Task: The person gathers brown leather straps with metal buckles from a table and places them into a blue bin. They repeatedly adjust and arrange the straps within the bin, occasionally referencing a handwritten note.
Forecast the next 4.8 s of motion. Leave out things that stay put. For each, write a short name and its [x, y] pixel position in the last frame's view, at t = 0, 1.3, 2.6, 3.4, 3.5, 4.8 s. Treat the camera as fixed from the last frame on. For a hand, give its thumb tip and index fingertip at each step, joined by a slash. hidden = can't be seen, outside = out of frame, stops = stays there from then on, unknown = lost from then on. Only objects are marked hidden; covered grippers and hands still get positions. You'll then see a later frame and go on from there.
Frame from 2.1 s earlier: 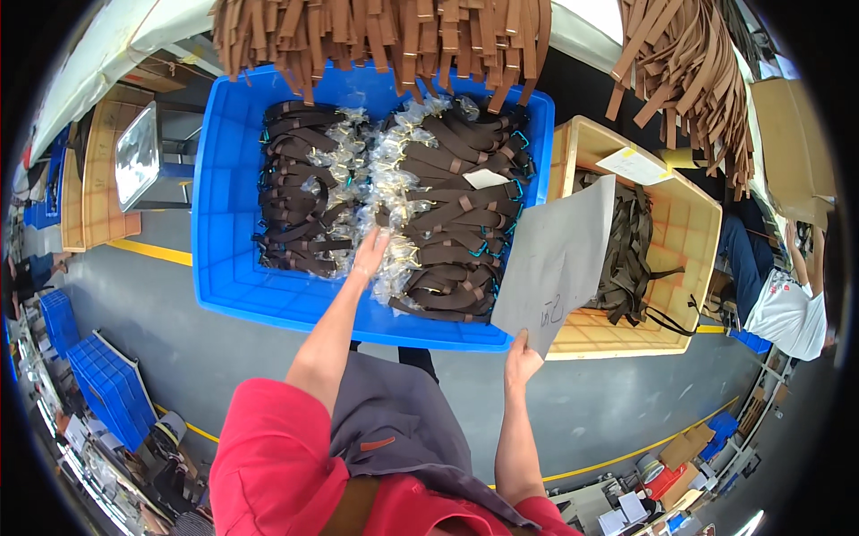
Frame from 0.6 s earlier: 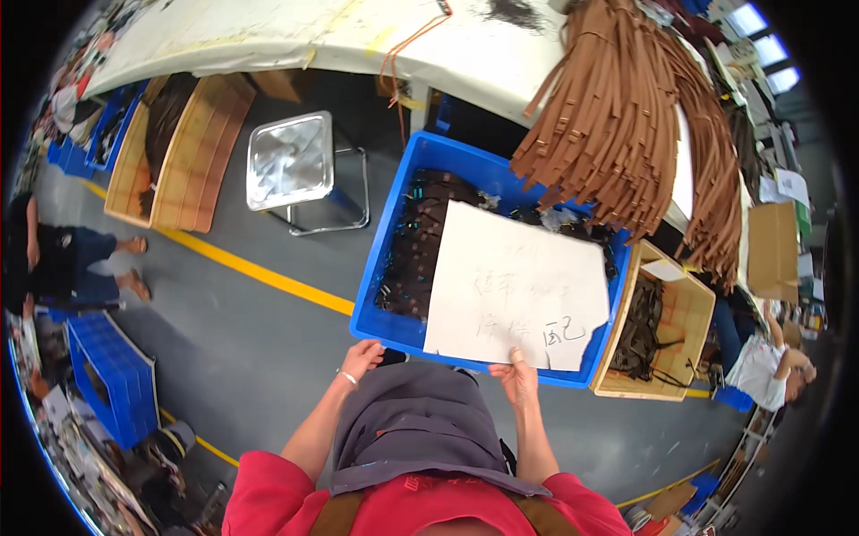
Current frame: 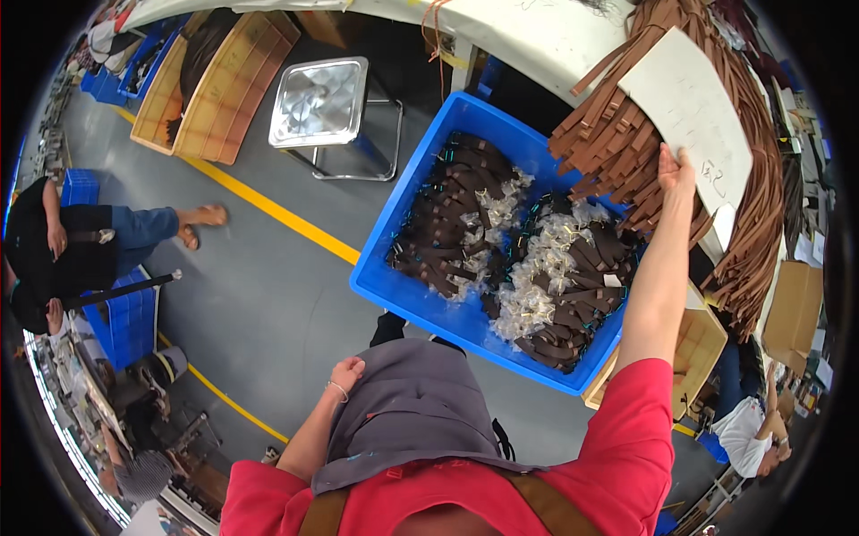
white sheet with handwriting: [691, 117] [691, 143] stops
dark brown strap with teal buckle: hidden hidden [469, 241] [457, 288] [458, 288] [442, 272]
left hand: [363, 362]/[362, 362] [294, 249]/[293, 250] [453, 186]/[453, 186] [471, 251]/[472, 241] [472, 250]/[472, 241] [419, 255]/[429, 230]
right hand: [682, 147]/[672, 146] [454, 341]/[453, 344] [461, 233]/[460, 235] [464, 288]/[465, 287] [464, 288]/[465, 287] [424, 264]/[414, 265]

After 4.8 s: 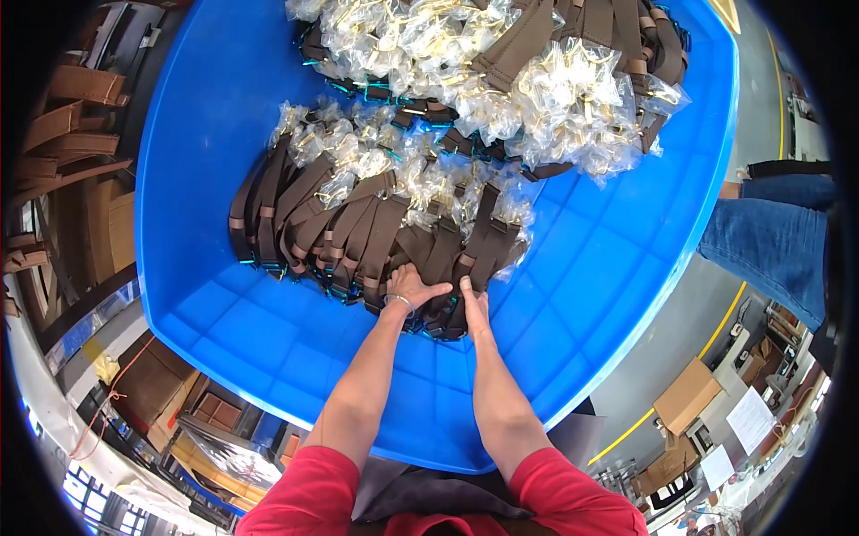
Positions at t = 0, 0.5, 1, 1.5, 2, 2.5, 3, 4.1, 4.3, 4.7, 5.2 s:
bundle of dark brown buckled straps: [454, 271] [455, 277] [465, 344] [562, 224] [584, 25] [595, 30] [594, 35] [573, 1] stops
left hand: [448, 292]/[408, 265] [446, 280]/[433, 285] [455, 346]/[469, 327] [639, 285]/[600, 228] [677, 28]/[663, 63] [551, 128]/[537, 129] [542, 54]/[472, 105] [507, 72]/[422, 99] [512, 89]/[439, 118] [528, 127]/[460, 139] [478, 96]/[471, 105]
right hand: [464, 278]/[466, 282] [488, 272]/[460, 271] [477, 339]/[462, 324] [660, 271]/[588, 243] [650, 3]/outside [649, 16]/outside outside outside [576, 26]/outside [601, 21]/outside outside

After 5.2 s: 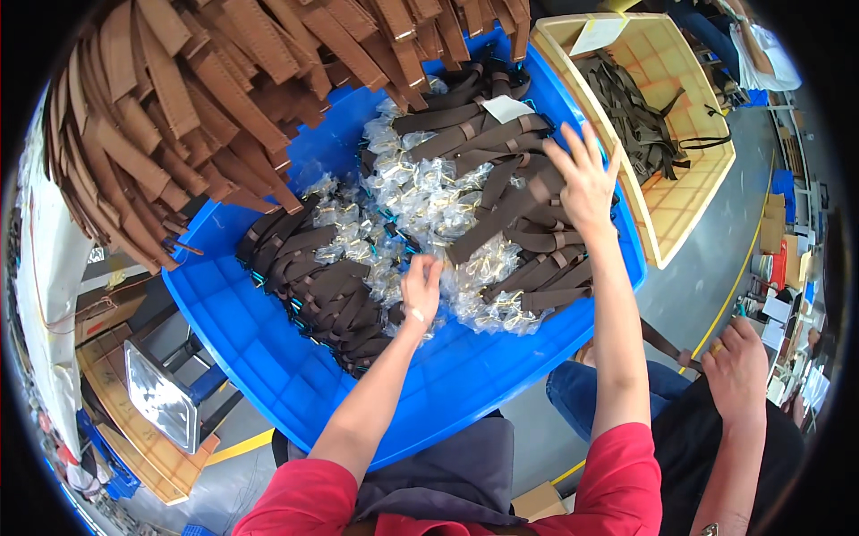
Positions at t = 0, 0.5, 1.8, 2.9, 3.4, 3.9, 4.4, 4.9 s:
bundle of dark brown buckled straps: [282, 241] [282, 241] [300, 245] [335, 316] [460, 126] [469, 128] [462, 120] [462, 120]
left hand: [443, 263]/[437, 263] [384, 282]/[381, 272] [289, 261]/[275, 259] [296, 305]/[320, 290] [529, 144]/[522, 137] [375, 162]/[353, 160] [425, 160]/[376, 166] [438, 194]/[388, 177]
right hand: [574, 171]/[555, 146] [459, 197]/[488, 164] [299, 270]/[299, 274] [314, 320]/[332, 307] [503, 113]/[489, 94] [479, 110]/[492, 74] [451, 124]/[461, 86] [422, 129]/[423, 84]

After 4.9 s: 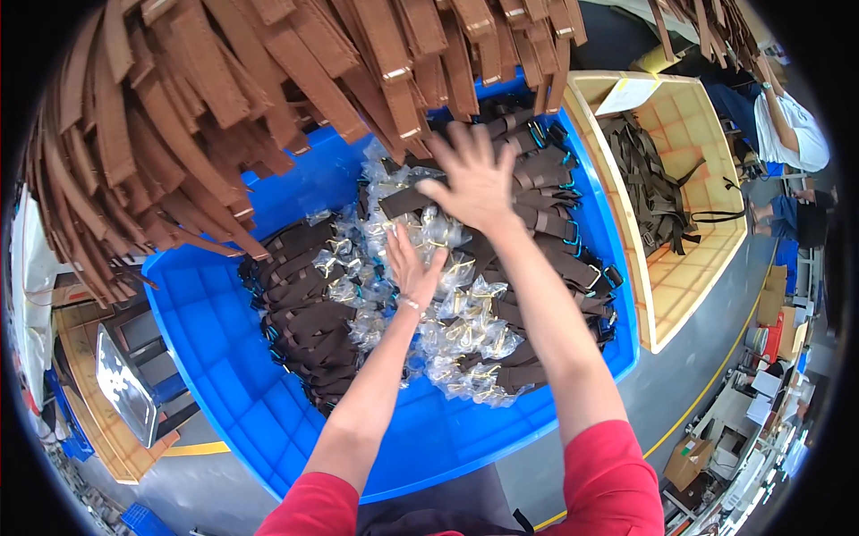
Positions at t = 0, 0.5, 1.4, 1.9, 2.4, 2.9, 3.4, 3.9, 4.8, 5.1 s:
bundle of dark brown buckled straps: [322, 346] [322, 346] [322, 346] [322, 345] [322, 345] [323, 383] [489, 303] [513, 268] [521, 265] [521, 265]
left hand: [438, 250]/[391, 222] [434, 215]/[396, 183] [296, 260]/[293, 257] [301, 331]/[289, 294] [322, 351]/[302, 348] [317, 377]/[329, 370] [541, 328]/[543, 320] [477, 339]/[434, 290] [483, 239]/[491, 202] [462, 245]/[451, 210]
right hand: [434, 180]/[445, 132] [536, 228]/[542, 193] [555, 215]/[544, 182] [311, 366]/[316, 366] [319, 356]/[316, 355] [318, 397]/[323, 389] [535, 333]/[505, 308] [551, 241]/[552, 196] [524, 286]/[527, 253] [545, 290]/[545, 255]

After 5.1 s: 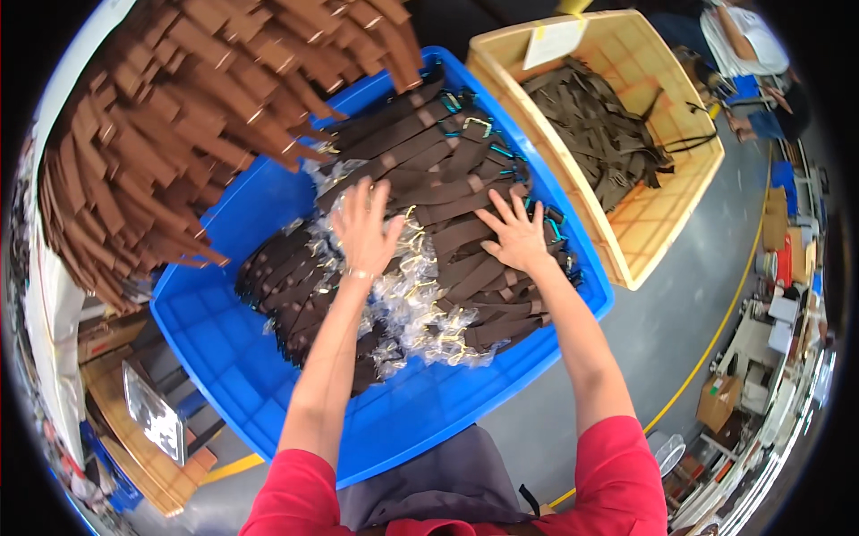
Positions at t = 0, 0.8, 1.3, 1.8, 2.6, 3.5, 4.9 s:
white sheet with handwriting: hidden hidden hidden hidden outside [219, 24] [494, 394]
left hand: [393, 222]/[375, 194] [322, 205]/[297, 212] [335, 243]/[323, 240] [432, 246]/[408, 202] [287, 455]/[285, 446] [256, 492]/[260, 490] [408, 411]/[406, 410]
right hand: [490, 244]/[481, 211] [449, 219]/[458, 170] [490, 248]/[492, 222] [513, 205]/[507, 162] [387, 363]/[401, 339] [106, 82]/[133, 60] [517, 433]/[523, 419]

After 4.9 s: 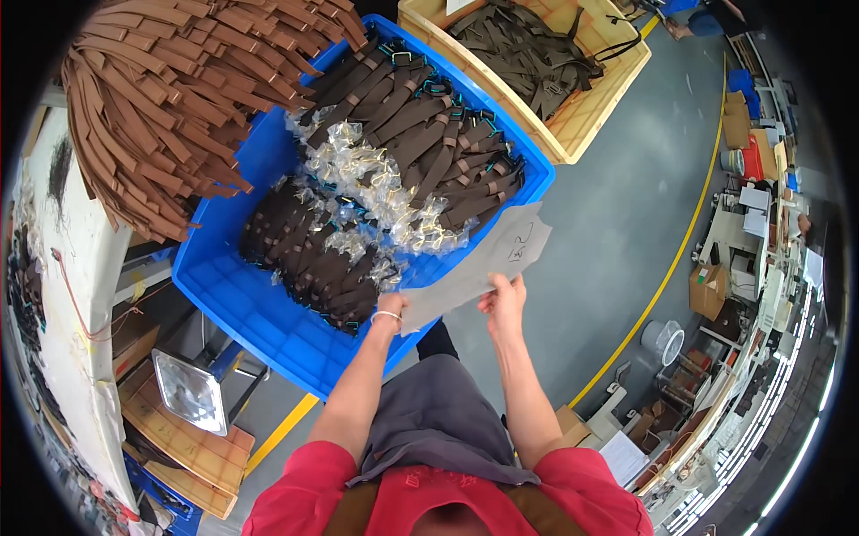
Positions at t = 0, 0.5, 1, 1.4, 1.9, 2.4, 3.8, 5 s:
white sheet with handwriting: [476, 271] [481, 243] [491, 256] [447, 215] [475, 212] [515, 260] [476, 236] [432, 201]
dark brown strap with wrapped clasp: hidden hidden hidden hidden hidden [446, 146] [461, 159] [461, 159]
dark brown strap with wrapped clasp: hidden hidden hidden hidden hidden hidden [410, 143] [414, 120]
left hand: [409, 300]/[407, 301] [425, 270]/[433, 277] [426, 292]/[429, 286] [391, 272]/[392, 262] [356, 137]/[355, 137] [440, 180]/[427, 165] [416, 206]/[402, 208] [395, 136]/[390, 123]
right hand: [494, 272]/[498, 267] [484, 237]/[500, 228] [506, 287]/[515, 264] [490, 266]/[486, 259] [517, 262]/[514, 258] [557, 304]/[555, 302] [473, 289]/[467, 287] [414, 239]/[399, 238]

